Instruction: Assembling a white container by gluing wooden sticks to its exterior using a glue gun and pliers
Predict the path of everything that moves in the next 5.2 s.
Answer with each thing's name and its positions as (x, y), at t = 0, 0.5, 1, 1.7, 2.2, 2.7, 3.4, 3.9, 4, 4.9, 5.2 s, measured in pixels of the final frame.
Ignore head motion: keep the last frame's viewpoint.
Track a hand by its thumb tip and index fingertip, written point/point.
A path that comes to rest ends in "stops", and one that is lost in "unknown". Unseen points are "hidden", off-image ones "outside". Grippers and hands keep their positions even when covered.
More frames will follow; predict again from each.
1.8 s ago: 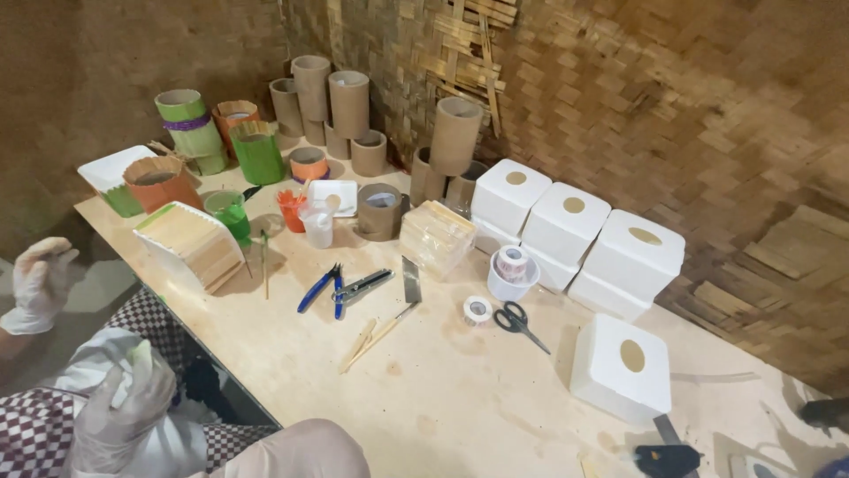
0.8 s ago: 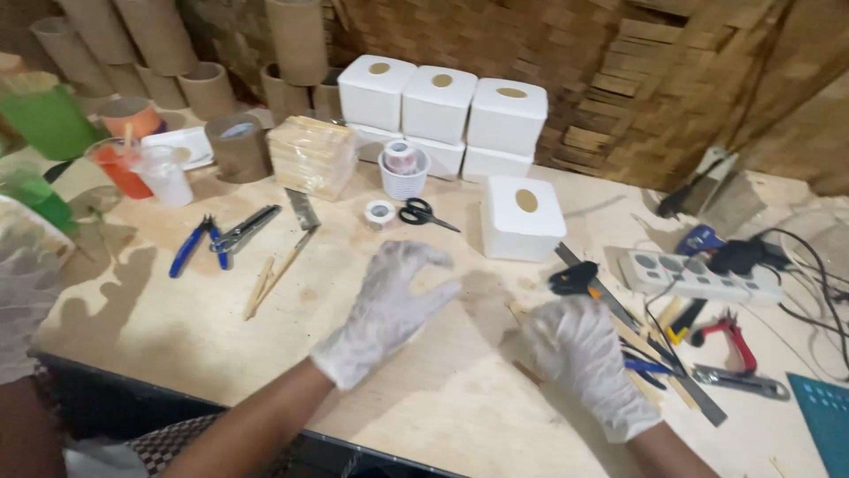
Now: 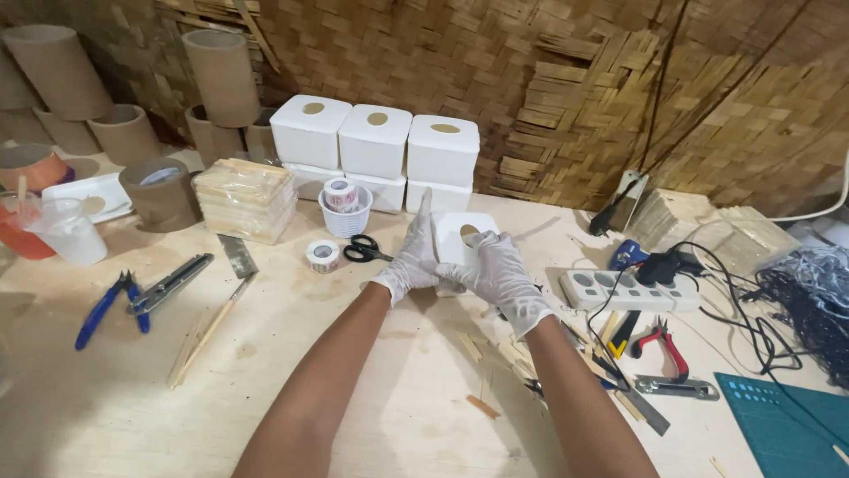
white plastic container: (463, 255) (458, 265) (459, 264) (450, 233) (478, 218) (466, 236) (472, 240) (471, 237) (476, 236) (461, 235) (457, 235)
white lid with oval hole: (467, 236) (468, 246) (468, 245) (483, 233) (512, 218) (503, 231) (509, 226) (515, 222) (519, 223) (504, 223) (506, 216)
left hand: (472, 282)/(440, 204) (473, 303)/(425, 220) (471, 275)/(438, 243) (442, 262)/(444, 247) (470, 280)/(434, 212) (494, 279)/(447, 181) (473, 221)/(459, 188) (442, 171)/(482, 191) (442, 169)/(487, 192) (487, 280)/(453, 179) (474, 281)/(457, 190)
right hand: (438, 266)/(463, 237) (445, 271)/(463, 261) (447, 281)/(462, 275) (455, 226)/(455, 241) (482, 218)/(487, 219) (503, 225)/(480, 227) (502, 227)/(488, 238) (509, 219)/(502, 235) (506, 218)/(500, 239) (477, 269)/(495, 249) (476, 265)/(503, 246)

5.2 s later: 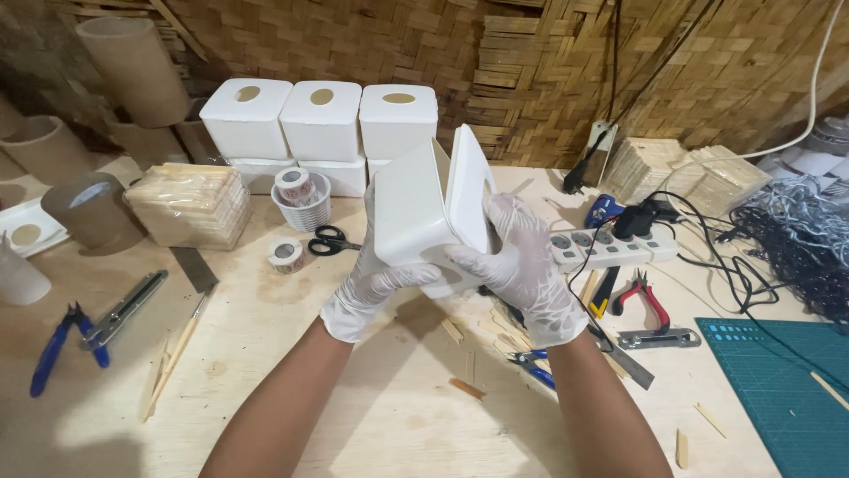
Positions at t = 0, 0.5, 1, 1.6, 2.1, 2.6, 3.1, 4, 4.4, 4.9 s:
white plastic container: (422, 220) (422, 223) (422, 227) (436, 250) (444, 255) (431, 245) (429, 249) (437, 253) stops
white lid with oval hole: (470, 194) (468, 202) (463, 209) (460, 244) (465, 242) (455, 232) (459, 229) (480, 220) (479, 222) (498, 211)
left hand: (438, 273)/(412, 173) (439, 277)/(427, 182) (422, 258)/(425, 206) (405, 206)/(453, 212) (442, 318)/(415, 160) (466, 269)/(424, 171) (467, 257)/(428, 173) (470, 268)/(428, 176) (474, 259)/(435, 175) (479, 278)/(427, 175)
right hand: (443, 252)/(470, 227) (475, 216)/(475, 239) (477, 208)/(480, 229) (474, 293)/(476, 183) (486, 310)/(472, 195) (462, 276)/(479, 212) (449, 253)/(471, 255) (460, 252)/(494, 250) (461, 258)/(496, 256) (470, 248)/(498, 247)

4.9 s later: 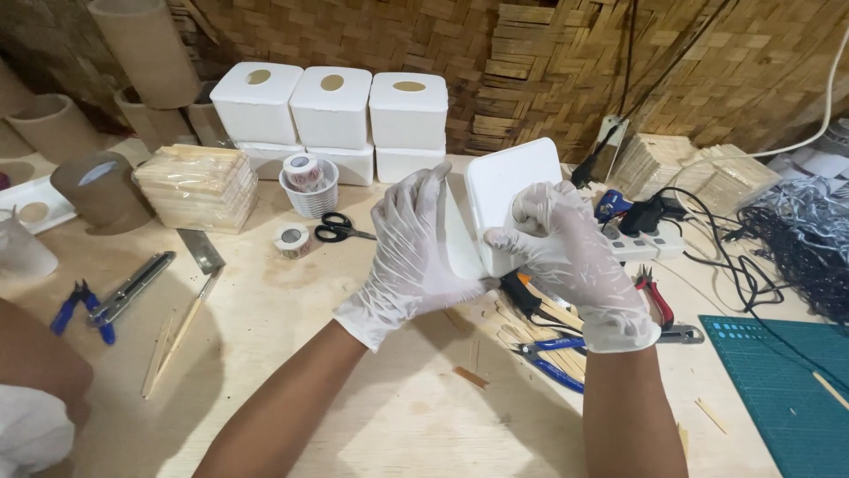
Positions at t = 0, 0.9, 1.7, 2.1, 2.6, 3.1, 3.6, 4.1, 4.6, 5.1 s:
white plastic container: (456, 239) (454, 259) (364, 369) (374, 353) (371, 279) (386, 273) (410, 298) (441, 293) (452, 297) (452, 299)
white lid with oval hole: (515, 199) (514, 206) (404, 230) (384, 216) (402, 214) stops
left hand: (491, 267)/(443, 161) (440, 332)/(414, 200) (358, 438)/(309, 328) (371, 402)/(322, 303) (360, 326)/(329, 241) (375, 310)/(341, 238) (395, 329)/(356, 246) (428, 325)/(389, 238) (438, 350)/(413, 247) (436, 326)/(417, 252)
right hand: (484, 236)/(511, 236) (491, 221)/(514, 233) (390, 231)/(413, 237) (379, 215)/(394, 210) (471, 337)/(471, 307) (500, 299)/(488, 279) (458, 344)/(453, 304) (519, 290)/(522, 280) (493, 333)/(494, 299) (505, 311)/(510, 278)

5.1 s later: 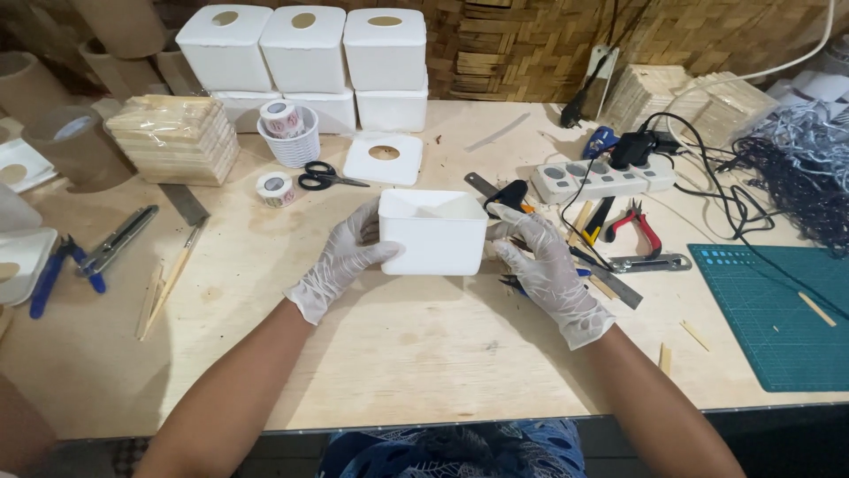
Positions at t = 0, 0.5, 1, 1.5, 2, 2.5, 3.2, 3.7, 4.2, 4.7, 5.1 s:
white plastic container: (432, 232) (436, 233) (451, 233) (430, 224) (424, 225) (439, 216) stops
left hand: (417, 258)/(397, 188) (413, 266)/(384, 180) (435, 278)/(410, 223) (414, 269)/(385, 222) (404, 267)/(383, 217) (427, 253)/(417, 202) (456, 267)/(454, 260) (450, 272)/(439, 267) (585, 361)/(555, 332) (587, 332)/(581, 327) (581, 345)/(576, 334)
right hand: (487, 241)/(490, 209) (472, 259)/(488, 215) (447, 264)/(487, 218) (519, 221)/(513, 205) (553, 202)/(543, 187) (604, 204)/(510, 181) (599, 238)/(470, 228) (608, 228)/(479, 209) (571, 226)/(563, 173) (576, 209)/(618, 168) (557, 204)/(562, 190)

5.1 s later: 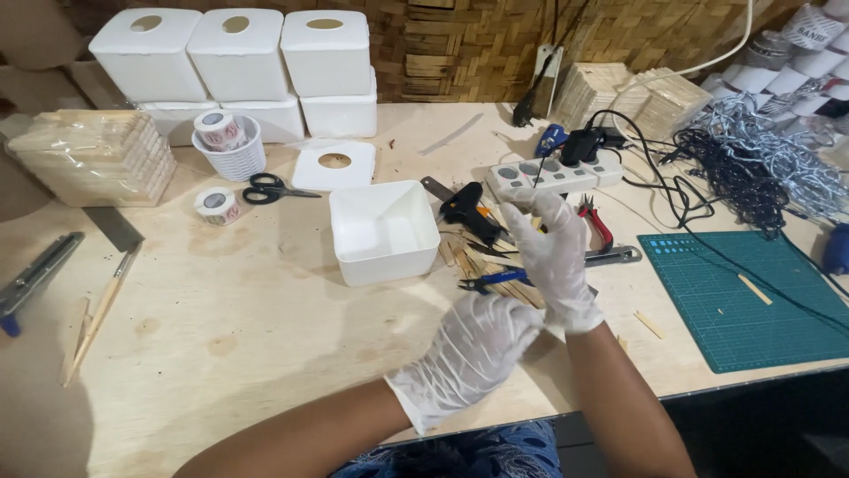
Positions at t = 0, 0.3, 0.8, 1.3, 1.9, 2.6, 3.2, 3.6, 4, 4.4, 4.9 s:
black glue gun: (468, 210) (468, 210) (484, 194) (498, 174) (562, 148) (526, 161) (437, 211) stops
blue-handled cutting pliers: (496, 281) (496, 281) (496, 281) (496, 281) (496, 281) (496, 281) (496, 281) (496, 281) (483, 285) (538, 297) (571, 298)
left hand: (540, 343)/(535, 333) (465, 337)/(452, 323) (377, 266)/(368, 234) (347, 265)/(336, 260) (361, 258)/(346, 244) (350, 258)/(337, 257) (356, 257)/(340, 262) (361, 260)/(345, 265) (368, 263)/(355, 262) (368, 264)/(357, 263) (363, 267)/(354, 253)
right hand: (508, 204)/(512, 189) (484, 225)/(498, 213) (491, 212)/(500, 189) (513, 195)/(517, 167) (586, 180)/(562, 161) (555, 196)/(546, 180) (450, 232)/(460, 212) (459, 229)/(477, 210) (485, 305)/(482, 263) (538, 316)/(529, 276) (567, 318)/(562, 288)

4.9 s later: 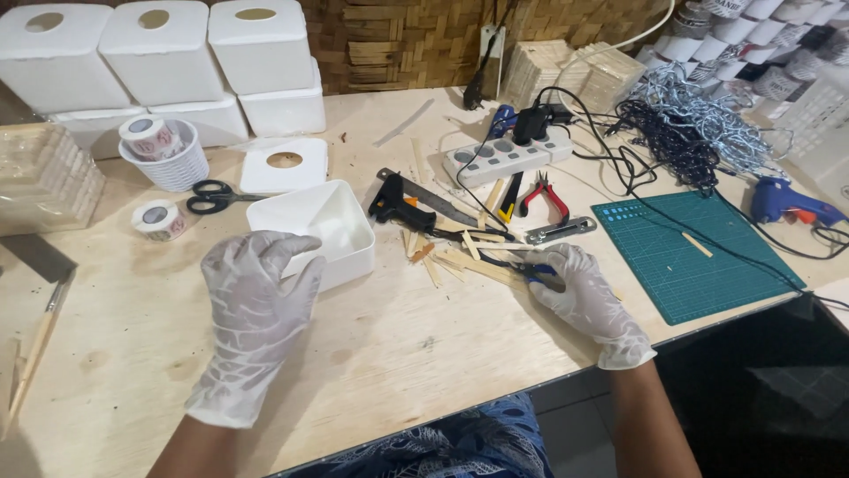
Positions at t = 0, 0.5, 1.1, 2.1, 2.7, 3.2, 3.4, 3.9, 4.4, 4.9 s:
blue-handled cutting pliers: (533, 272) (573, 263) stops
left hand: (324, 266)/(312, 252) (353, 385)/(335, 357) (341, 377)/(321, 358) (345, 381)/(325, 360) (145, 227)/(93, 215) (45, 109)/(21, 101) (30, 126)/(30, 121) (18, 148)/(38, 122) (54, 144)/(42, 127) (28, 116)/(23, 102)
right hand: (532, 291)/(525, 263) (487, 278)/(486, 255) (486, 277)/(483, 253) (481, 254)/(470, 248) (487, 239)/(486, 221) (499, 238)/(506, 230) (500, 239)/(505, 233) (490, 239)/(496, 235) (489, 241)/(500, 240) (494, 241)/(502, 236)

